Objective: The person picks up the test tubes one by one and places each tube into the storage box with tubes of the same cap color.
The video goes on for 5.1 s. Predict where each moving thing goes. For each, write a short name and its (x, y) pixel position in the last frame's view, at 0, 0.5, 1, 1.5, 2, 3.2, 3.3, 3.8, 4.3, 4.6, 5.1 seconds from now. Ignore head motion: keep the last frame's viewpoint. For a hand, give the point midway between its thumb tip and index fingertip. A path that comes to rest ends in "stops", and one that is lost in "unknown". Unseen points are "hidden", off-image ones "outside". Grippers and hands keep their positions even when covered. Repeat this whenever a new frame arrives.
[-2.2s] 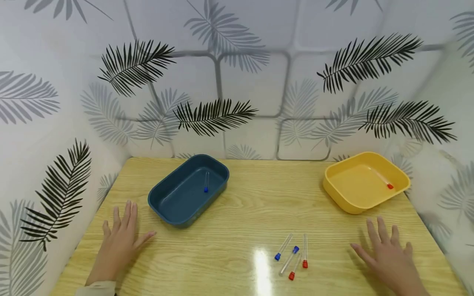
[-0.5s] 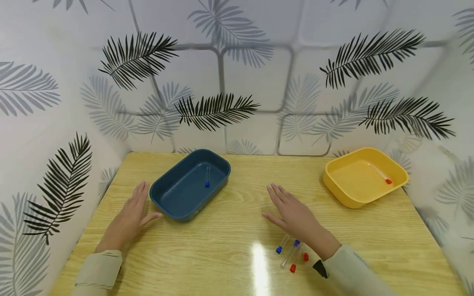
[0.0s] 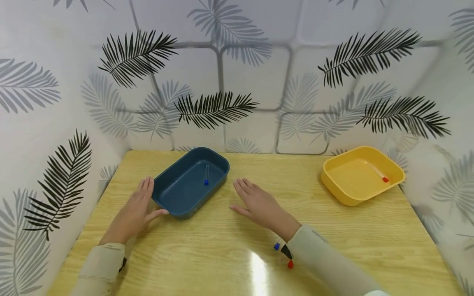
dark blue storage box: (189, 183) (191, 183) (194, 181) (198, 179) (202, 178) (215, 179) (216, 179) (221, 181) (224, 183) stops
left hand: (167, 192) (170, 191) (176, 192) (182, 194) (188, 194) (203, 200) (205, 200) (213, 203) (216, 205) stops
right hand: (235, 191) (215, 196) (210, 198) (212, 196) (217, 193) (235, 192) (236, 192) (243, 192) (246, 195) stops

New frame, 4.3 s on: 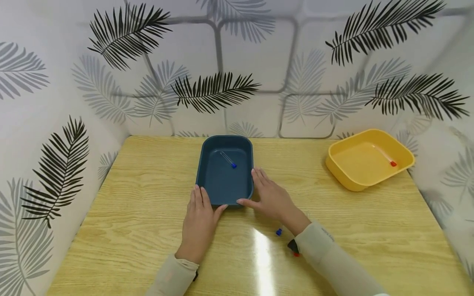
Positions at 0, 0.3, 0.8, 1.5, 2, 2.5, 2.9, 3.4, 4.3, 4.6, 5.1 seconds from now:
yellow storage box: (370, 160) (370, 160) (370, 160) (370, 160) (370, 160) (370, 160) (369, 159) (366, 158) (355, 160) (349, 161) (338, 162)
left hand: (217, 193) (218, 193) (218, 193) (239, 183) (301, 169) (336, 165) (341, 173) (338, 175) (331, 181) (327, 184) (321, 188)
right hand: (247, 182) (247, 183) (248, 183) (305, 165) (359, 157) (393, 152) (391, 155) (389, 156) (374, 154) (366, 152) (354, 150)

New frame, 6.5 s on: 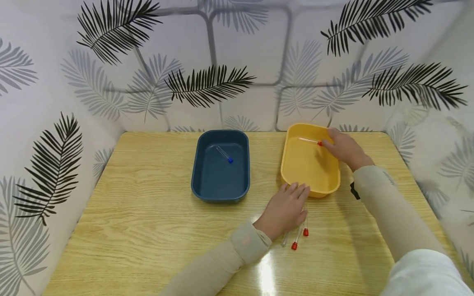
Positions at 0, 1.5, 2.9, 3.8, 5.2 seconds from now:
yellow storage box: (310, 160) (296, 164) stops
red-capped test tube: (306, 223) (306, 223) (306, 223) (306, 220) (317, 220)
left hand: (304, 195) (296, 203) (271, 172) (279, 178) (279, 177)
right hand: (319, 136) (297, 138) (343, 167) (303, 218) (311, 218)

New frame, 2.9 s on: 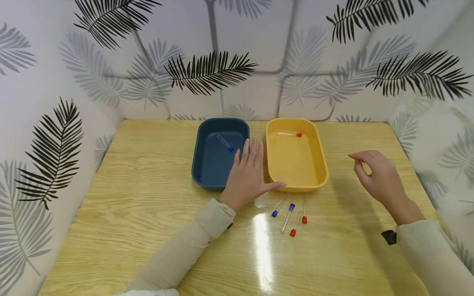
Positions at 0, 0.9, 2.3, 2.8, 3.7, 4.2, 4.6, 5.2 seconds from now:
red-capped test tube: (304, 209) (304, 210) (315, 210) (320, 200) (315, 166) (307, 153) (300, 148) (286, 150)
left hand: (271, 162) (279, 169) (279, 168) unknown
right hand: (343, 159) (302, 208) (310, 208) (314, 198) (310, 165) (302, 152) (296, 145) (285, 147)

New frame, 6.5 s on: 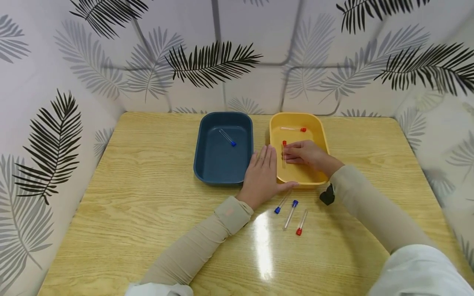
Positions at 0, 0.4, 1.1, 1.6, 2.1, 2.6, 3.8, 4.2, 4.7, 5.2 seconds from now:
right hand: (282, 149) (282, 149) (283, 149) (290, 146) (307, 146) (324, 163) (308, 215) (303, 214) stops

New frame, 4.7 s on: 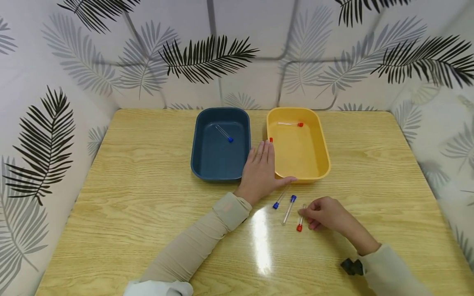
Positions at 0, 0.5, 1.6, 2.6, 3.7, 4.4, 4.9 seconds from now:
red-capped test tube: (301, 219) (303, 220) (313, 212) (325, 189) (318, 152) (311, 137) (302, 134)
right hand: (299, 210) (299, 211) (307, 200) (319, 180) (311, 146) (304, 135) (296, 133)

